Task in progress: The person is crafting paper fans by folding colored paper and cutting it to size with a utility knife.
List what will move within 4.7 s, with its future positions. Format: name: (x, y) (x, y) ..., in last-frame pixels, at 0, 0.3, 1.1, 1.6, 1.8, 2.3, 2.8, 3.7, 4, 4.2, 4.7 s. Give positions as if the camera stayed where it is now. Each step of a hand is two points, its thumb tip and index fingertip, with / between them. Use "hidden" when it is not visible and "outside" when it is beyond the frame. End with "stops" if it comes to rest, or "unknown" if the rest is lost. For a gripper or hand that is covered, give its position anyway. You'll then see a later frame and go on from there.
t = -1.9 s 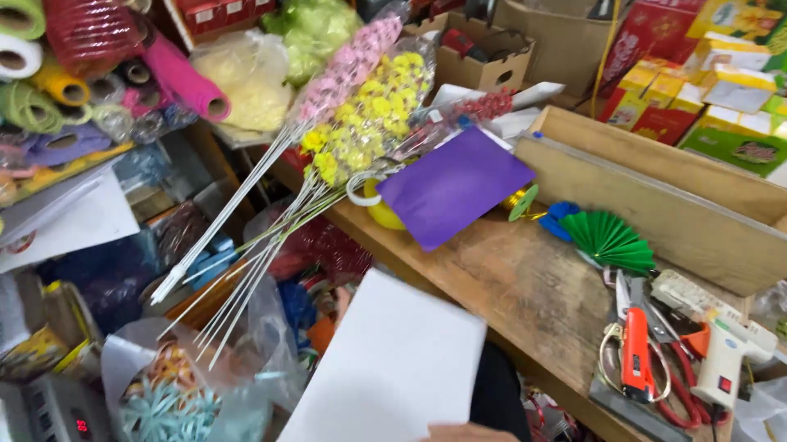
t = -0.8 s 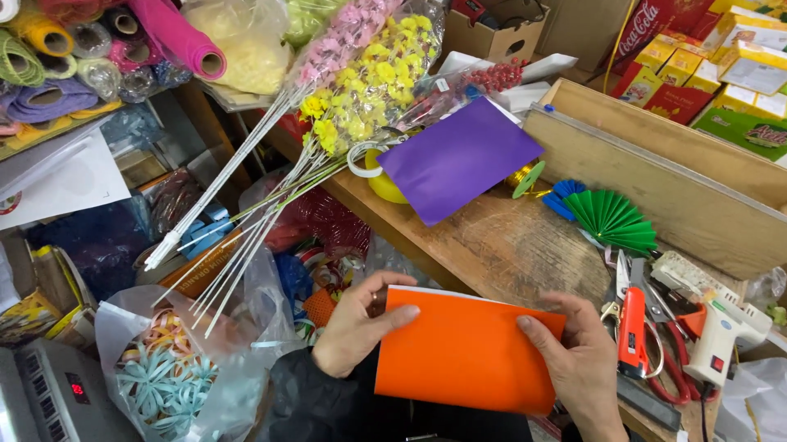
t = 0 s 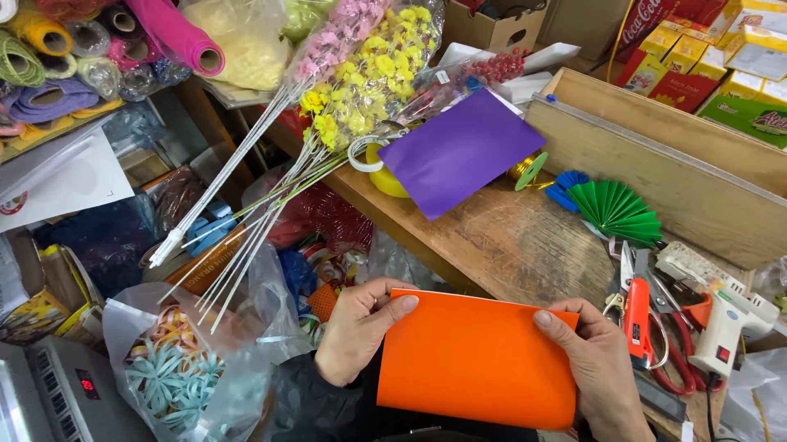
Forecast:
orange paper with white back: (477, 359) (475, 360) (477, 323) (501, 328) (504, 329) (509, 333) (502, 338) (506, 335) (498, 338) (487, 336) (475, 328)
left hand: (412, 300)/(420, 296) (411, 300)/(420, 295) (456, 281)/(459, 291) (463, 284)/(468, 288) (464, 284)/(469, 290) (477, 288)/(480, 289) (462, 272)/(467, 284) (463, 273)/(470, 270) (458, 272)/(467, 266) (451, 270)/(454, 278) (439, 263)/(437, 280)
right hand: (541, 314)/(549, 316) (539, 314)/(546, 319) (594, 290)/(589, 261) (534, 297)/(534, 281) (536, 297)/(539, 282) (537, 300)/(543, 283) (557, 295)/(549, 275) (563, 295)/(554, 277) (560, 299)/(547, 284) (553, 303)/(538, 292) (538, 303)/(520, 294)

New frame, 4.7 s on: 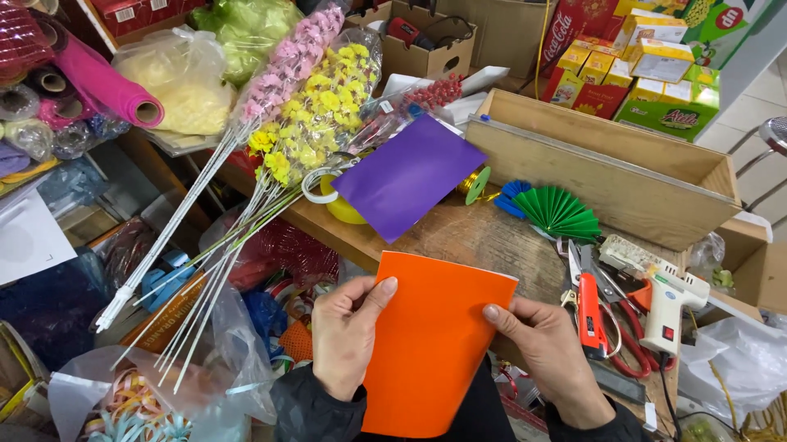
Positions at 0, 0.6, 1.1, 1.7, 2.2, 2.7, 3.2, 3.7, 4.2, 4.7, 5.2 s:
orange paper with white back: (434, 344) (423, 330) (416, 321) (446, 289) (442, 283) (446, 269) (444, 261) (448, 269) (451, 301) (460, 323) (456, 329)
left hand: (391, 285)/(392, 301) (376, 270)/(380, 278) (364, 259)/(371, 269) (393, 299)/(416, 293) (394, 296)/(408, 297) (392, 294)/(409, 286) (387, 289)/(404, 274) (416, 325)/(417, 289) (415, 346)/(422, 310) (412, 361)/(423, 330) (408, 370)/(420, 343)
right hand: (490, 310)/(475, 303) (476, 314)/(478, 323) (471, 317)/(472, 325) (495, 296)/(491, 295) (490, 307)/(477, 303) (491, 319)/(480, 319) (484, 331)/(496, 349) (494, 312)/(495, 325) (505, 288)/(509, 308) (544, 268)/(518, 270) (545, 262)/(526, 287)

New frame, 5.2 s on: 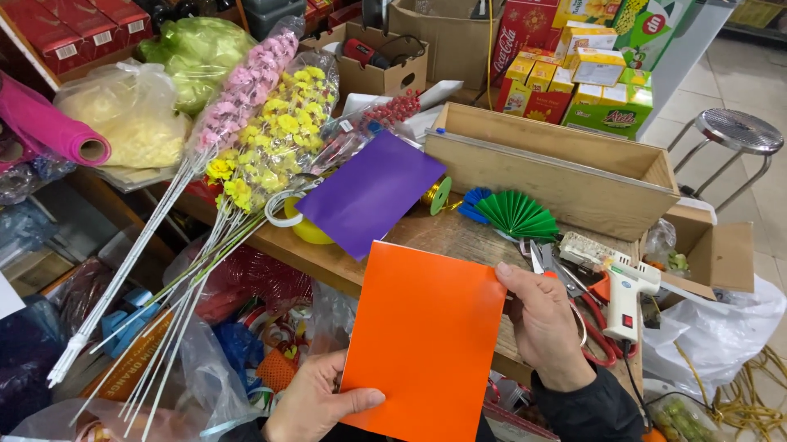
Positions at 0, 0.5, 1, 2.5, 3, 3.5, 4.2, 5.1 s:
orange paper with white back: (424, 343) (407, 369) (379, 385) (421, 349) (378, 343) (365, 349) (353, 345) (323, 344)
orange-red utility knife: (550, 275) (550, 275) (550, 275) (550, 275) (550, 275) (550, 275) (554, 289) (491, 399)
left hand: (380, 390)/(392, 361) (367, 319)/(324, 244) (386, 290)/(371, 304) (370, 345)/(400, 345) (354, 346)/(359, 337) (348, 352)/(344, 341) (334, 352)/(333, 331) (297, 347)/(302, 328)
right hand: (503, 268)/(487, 295) (444, 324)/(456, 348) (453, 349)/(473, 368) (463, 341)/(478, 362) unknown

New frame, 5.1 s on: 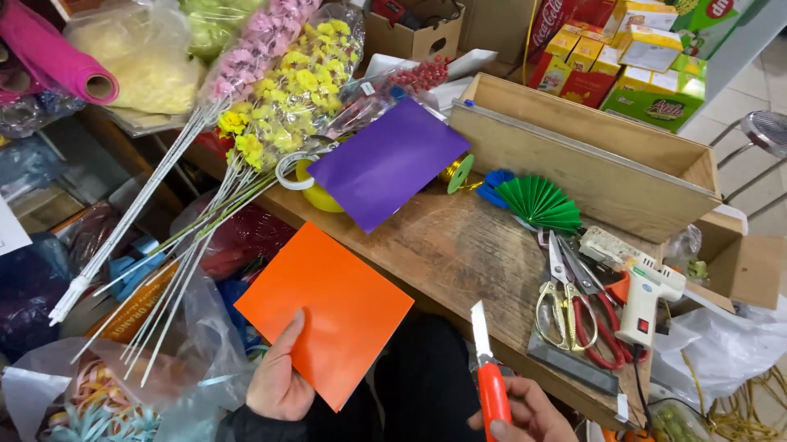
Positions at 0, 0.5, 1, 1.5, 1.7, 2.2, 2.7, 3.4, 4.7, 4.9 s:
orange paper with white back: (325, 313) (333, 312) (339, 315) (341, 318) (337, 319) (340, 323) (342, 324) (348, 324) (344, 331) (340, 333)
orange-red utility knife: (492, 388) (470, 411) (465, 412) (469, 406) (475, 404) (471, 407) stops
left hand: (298, 314)/(304, 294) (294, 313)/(313, 293) (300, 315)/(316, 296) (305, 318)/(321, 299) (308, 324)/(315, 300) (310, 327)/(313, 301) (313, 328)/(317, 302) (320, 329)/(322, 303) (318, 338)/(319, 307) (317, 341)/(318, 311)
right hand: (489, 419)/(487, 385) (469, 438)/(467, 396) (465, 439)/(461, 397) (471, 432)/(466, 392) (479, 430)/(471, 389) (479, 435)/(468, 393) (478, 438)/(469, 395) outside/(472, 396) (475, 434)/(463, 389) (475, 436)/(462, 389)

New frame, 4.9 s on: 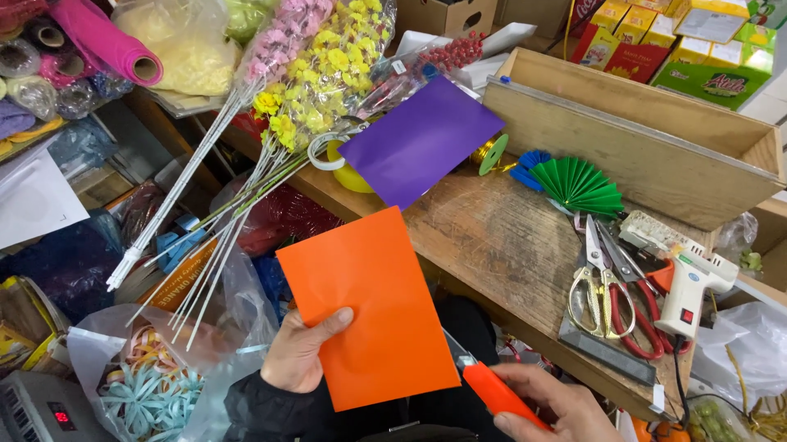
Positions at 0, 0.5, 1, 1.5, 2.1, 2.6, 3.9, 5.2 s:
orange paper with white back: (368, 308) (374, 314) (376, 317) (374, 308) (405, 330) (405, 333) (414, 355) (398, 343)
orange-red utility knife: (493, 388) (492, 381) (513, 365) (525, 403) (507, 373) (507, 366) (515, 356) (596, 316)
left hand: (346, 314)/(346, 287) (350, 318)/(355, 293) (349, 319)/(354, 293) (346, 309)/(346, 282) (375, 329)/(382, 299) (378, 333)/(385, 304) (391, 343)/(400, 317) (375, 337)/(381, 311)
right hand: (499, 415)/(487, 369) (499, 405)/(488, 363) (521, 392)/(514, 347) (525, 430)/(514, 386) (508, 393)/(496, 351) (512, 386)/(502, 345) (516, 376)/(509, 337) (590, 321)/(599, 296)

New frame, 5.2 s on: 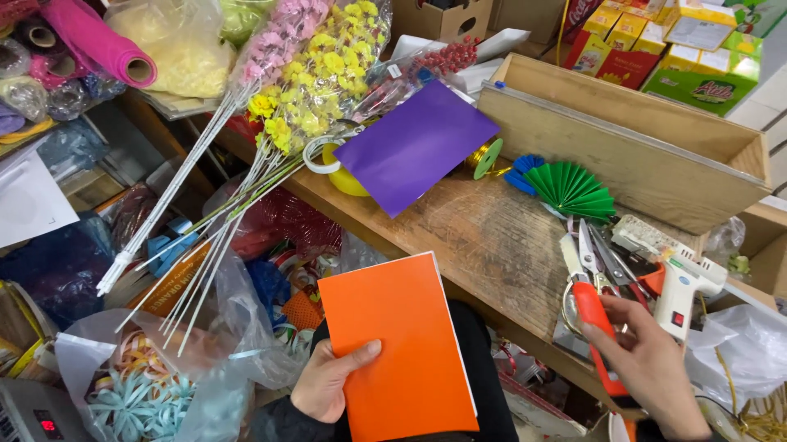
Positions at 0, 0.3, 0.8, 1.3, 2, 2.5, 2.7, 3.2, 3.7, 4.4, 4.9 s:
orange paper with white back: (396, 349) (408, 331) (406, 284) (442, 294) (525, 184) stops
purple paper with white back: (416, 147) (416, 147) (416, 147) (416, 147) (411, 146) (381, 180) (385, 263) (320, 293) (370, 289) (381, 308) (394, 310)
orange-red utility knife: (594, 322) (578, 277) (609, 294) stops
left hand: (373, 343)/(379, 317) (381, 325)/(386, 303) (430, 316)/(426, 308) unknown
right hand: (587, 327)/(596, 302) (575, 288)/(587, 266) (476, 324)/(481, 308) (483, 318)/(475, 301) (550, 225)/(562, 210) (482, 235)/(459, 238) (447, 216)/(444, 213) (352, 377)/(324, 344) (469, 273)/(465, 240) (435, 306)/(434, 292) (449, 304)/(448, 293)

